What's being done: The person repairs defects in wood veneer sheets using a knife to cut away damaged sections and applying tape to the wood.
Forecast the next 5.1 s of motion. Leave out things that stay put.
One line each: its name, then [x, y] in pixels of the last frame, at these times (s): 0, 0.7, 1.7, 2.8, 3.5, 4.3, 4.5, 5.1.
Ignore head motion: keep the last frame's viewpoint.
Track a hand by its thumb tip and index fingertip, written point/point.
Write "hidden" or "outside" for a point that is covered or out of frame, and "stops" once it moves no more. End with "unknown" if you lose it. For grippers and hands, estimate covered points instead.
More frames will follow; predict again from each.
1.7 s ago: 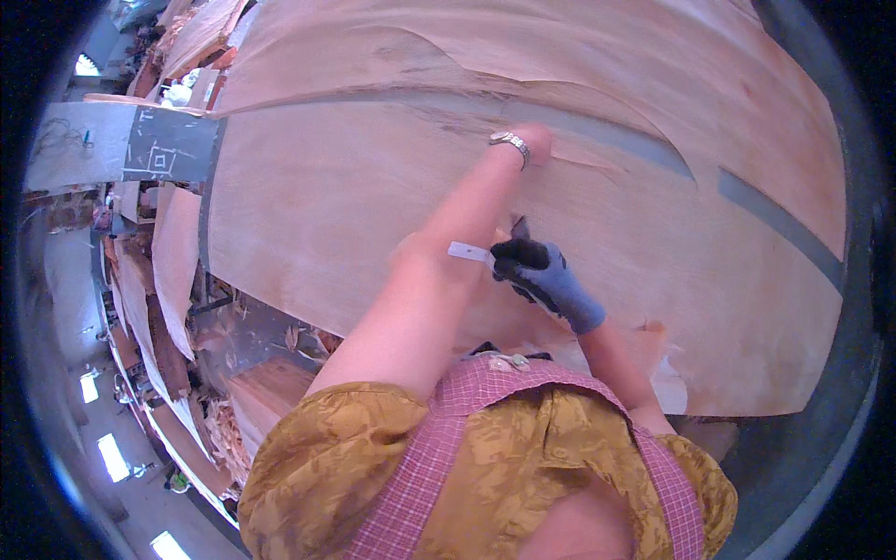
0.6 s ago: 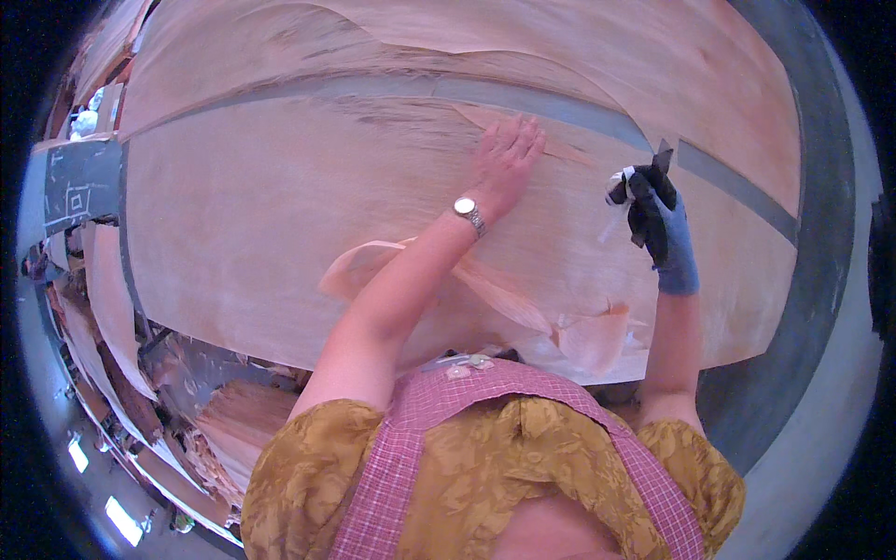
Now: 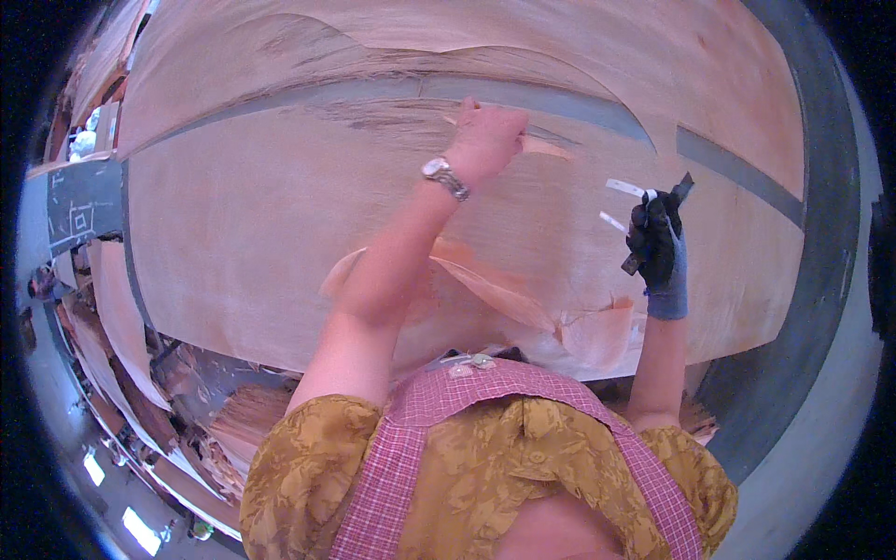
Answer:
metal knife: [678, 195] [665, 184] [670, 193] [631, 157] [626, 152] [604, 146] stops
white tape strip: [629, 189] [643, 193] [646, 197] [612, 161] [607, 157] [566, 126] [568, 129] [579, 151]
narrow veneer patch: [521, 141] [537, 178] [532, 179] [487, 122] [481, 110] [484, 118] stops
left hand: [516, 143]/[513, 140] [527, 167]/[526, 161] [515, 186]/[506, 180] [544, 202]/[541, 141] [554, 178]/[544, 119] [544, 159]/[545, 121] [544, 155]/[551, 120] [554, 165]/[569, 131]
right hand: [656, 202]/[646, 197] [625, 196]/[638, 189] [636, 199]/[644, 197] [599, 164]/[608, 166] [600, 161]/[604, 160] [587, 154]/[576, 147] [592, 162]/[578, 153] [596, 169]/[601, 171]

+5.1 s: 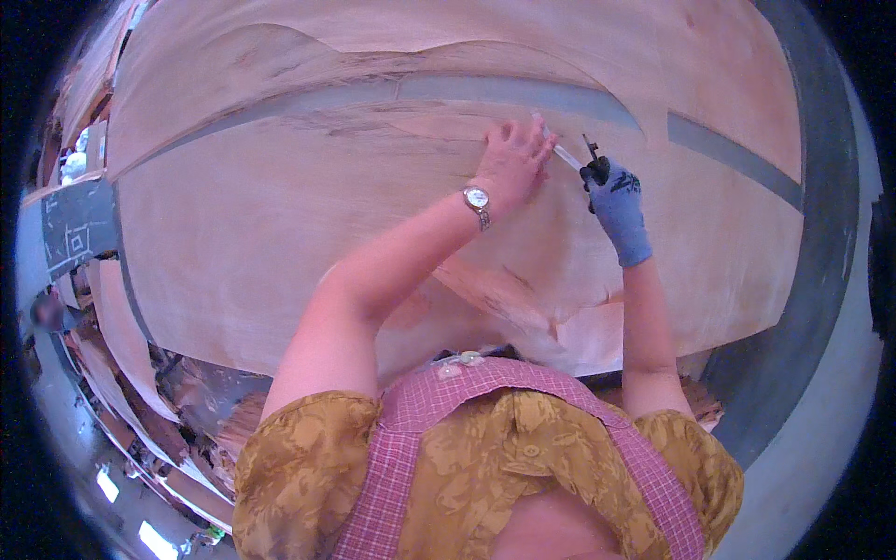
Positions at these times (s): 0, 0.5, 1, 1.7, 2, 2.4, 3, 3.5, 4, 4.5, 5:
metal knife: [592, 153] [568, 130] [452, 123] [512, 116] [519, 103] [515, 120] [527, 317] [502, 435] [362, 495] [304, 483] [258, 466]
white tape strip: [567, 157] [528, 149] [421, 143] [471, 126] [488, 123] [472, 131] [489, 147] [489, 147] hidden hidden hidden
curled veneer scraps: [479, 287] [479, 287] [479, 287] [479, 287] [479, 287] [479, 287] [480, 272] [515, 379] hidden hidden hidden
long bamboo pole: hidden hidden hidden hidden hidden hidden hidden hidden [431, 497] [431, 497] [279, 493]
left hand: [542, 172]/[555, 137] [459, 169]/[451, 128] [410, 159]/[414, 124] [450, 162]/[452, 115] [469, 157]/[469, 121] [479, 171]/[473, 128] [435, 320]/[434, 311] [332, 321]/[334, 298] [271, 301]/[257, 273] [253, 319]/[241, 286] [209, 446]/[224, 441]
right hand: [585, 173]/[590, 174] [548, 156]/[542, 155] [433, 143]/[432, 148] [495, 136]/[492, 143] [508, 130]/[517, 124] [502, 146]/[532, 132] [498, 333]/[504, 319] [484, 432]/[505, 433] [358, 494]/[362, 500] [301, 481]/[303, 486] [253, 464]/[263, 468]

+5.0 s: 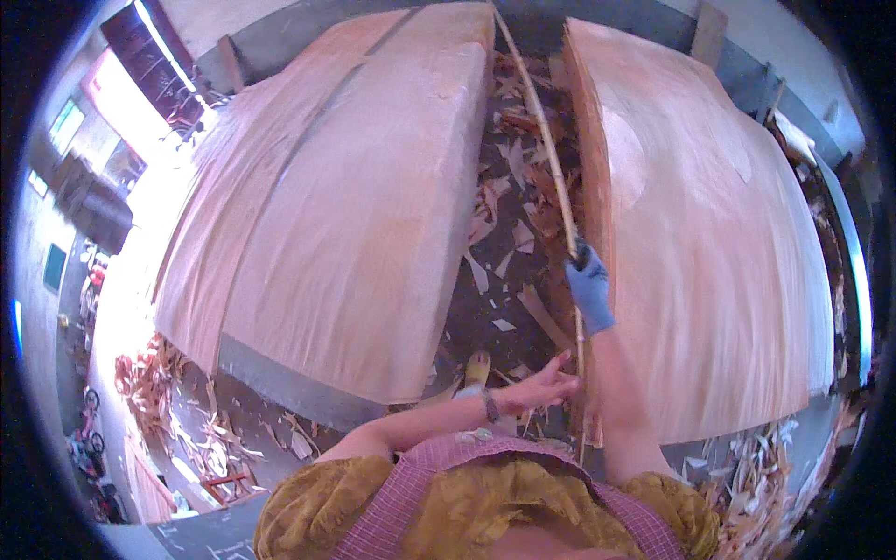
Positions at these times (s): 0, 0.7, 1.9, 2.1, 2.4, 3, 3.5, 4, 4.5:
metal knife: [580, 249] hidden hidden hidden [375, 403] [388, 393] [378, 409] [580, 486] [797, 420]
large veneer sheet with patches: [375, 196] [375, 196] [392, 186] [392, 181] [403, 175] [403, 188] [405, 199] [537, 250] [677, 228]
long bamboo pole: [549, 147] [413, 251] [308, 349] [344, 373] [357, 384] [356, 414] [355, 439] [521, 536] [760, 474]
left hand: [571, 379]/[572, 359] [415, 330]/[422, 333] [229, 262]/[233, 268] [232, 268]/[235, 279] [254, 293]/[260, 295] [264, 321]/[268, 323] [272, 328]/[276, 330] [394, 386]/[401, 389] [673, 356]/[672, 355]
right hand: [576, 256]/[583, 246] [442, 419]/[440, 419] [329, 473]/[343, 462] [341, 471]/[357, 462] [356, 403]/[378, 394] [367, 393]/[391, 382] [367, 402]/[366, 400] [556, 484]/[547, 491] [790, 419]/[784, 429]

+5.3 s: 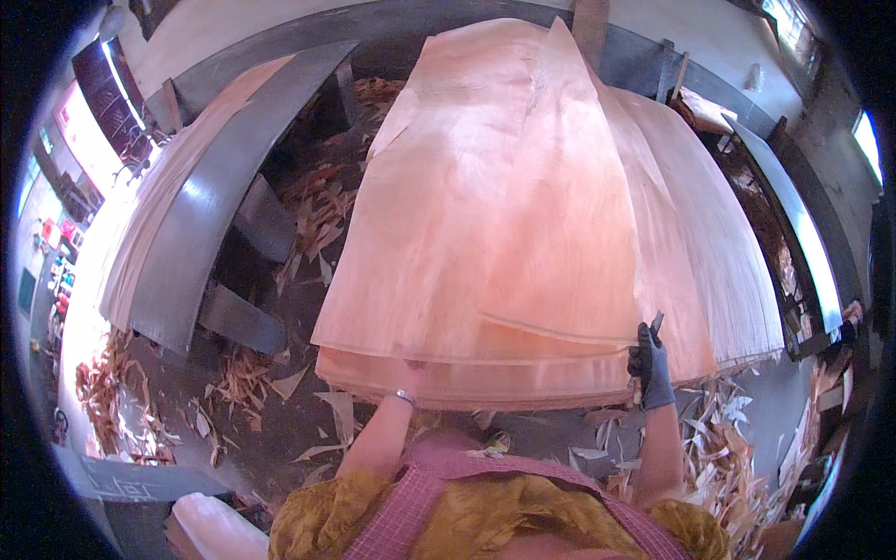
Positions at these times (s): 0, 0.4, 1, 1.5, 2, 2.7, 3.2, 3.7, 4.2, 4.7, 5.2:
metal knife: [655, 325] [652, 334] [631, 353] [642, 358] [628, 372] [624, 381] [605, 388] [652, 409] [666, 399] [681, 389] [695, 378]
large veneer sheet with patches: [504, 203] [504, 213] [502, 221] [509, 256] [497, 282] [502, 291] [513, 234] [512, 230] [531, 245] stops
long bamboo pole: hidden hidden hidden hidden hidden hidden hidden [646, 396] [688, 308] [689, 294] [679, 252]
left hand: [396, 342]/[409, 342] [378, 350]/[382, 353] [374, 360]/[377, 363] [363, 369]/[367, 370] [363, 379]/[361, 383] [352, 380]/[349, 388] [481, 388]/[478, 364] [475, 391]/[471, 369] [469, 390]/[468, 367] [462, 392]/[461, 369] [472, 388]/[465, 368]
right hand: [643, 325]/[642, 335] [639, 335]/[640, 347] [621, 351]/[621, 361] [622, 357]/[618, 362] [617, 369]/[619, 376] [615, 380]/[618, 379] [597, 385]/[599, 392] [646, 411]/[651, 409] [702, 406]/[707, 404] [699, 431]/[703, 431] [690, 377]/[694, 379]

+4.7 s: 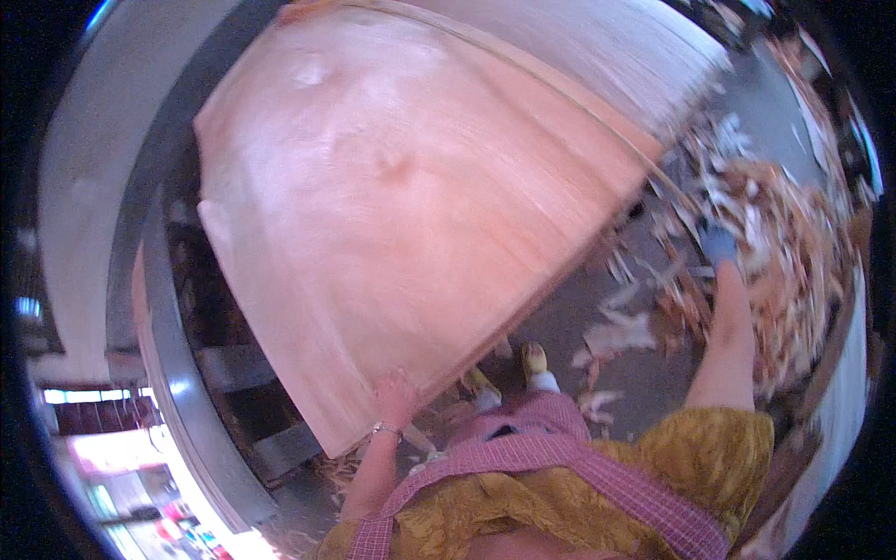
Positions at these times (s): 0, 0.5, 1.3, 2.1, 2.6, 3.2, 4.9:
metal knife: [635, 208] [642, 185] [630, 290] [680, 317] [682, 277] [412, 327] [247, 485]
long bamboo pole: [567, 95] [500, 77] [479, 112] [506, 126] [525, 99] [235, 287] [188, 458]
left hand: [418, 390]/[403, 372] [423, 381]/[407, 367] [422, 380]/[409, 366] [445, 374]/[426, 363] [459, 377]/[439, 367] [397, 450]/[381, 443] [276, 538]/[273, 533]
right hand: [700, 226]/[705, 221] [633, 190]/[643, 187] [629, 292]/[637, 289] [672, 317]/[677, 313] [676, 276]/[679, 277] [405, 336]/[424, 339] [245, 486]/[250, 487]

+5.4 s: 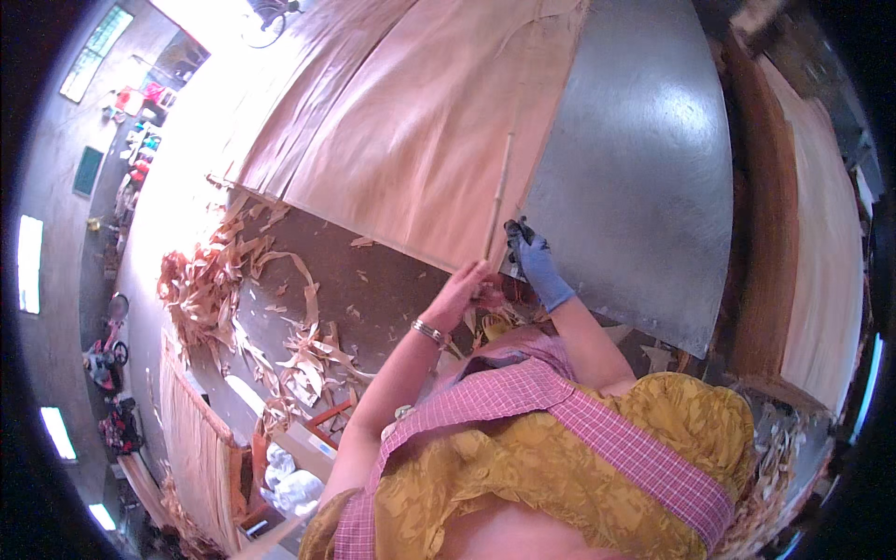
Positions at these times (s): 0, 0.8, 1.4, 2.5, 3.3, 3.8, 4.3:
metal knife: [522, 228] [442, 152] [296, 93] [265, 117] [563, 99] [654, 199] [693, 259]
long bamboo pole: [507, 154] [371, 71] [316, 217] [251, 175] [547, 206] [628, 267] [666, 301]
large veneer sheet with hole: [434, 119] [402, 81] [378, 66] [282, 85] [321, 44] [445, 115] [535, 65]
left hand: [484, 262]/[494, 269] [336, 197]/[328, 214] [325, 217]/[334, 214] [269, 198]/[257, 177] [228, 92]/[221, 77] [400, 344]/[418, 323] [528, 215]/[537, 210]
right hand: [510, 229]/[518, 228] [416, 157]/[443, 141] [279, 108]/[293, 93] [258, 128]/[264, 138] [530, 133]/[545, 124] [644, 364]/[648, 350] [676, 253]/[680, 257]

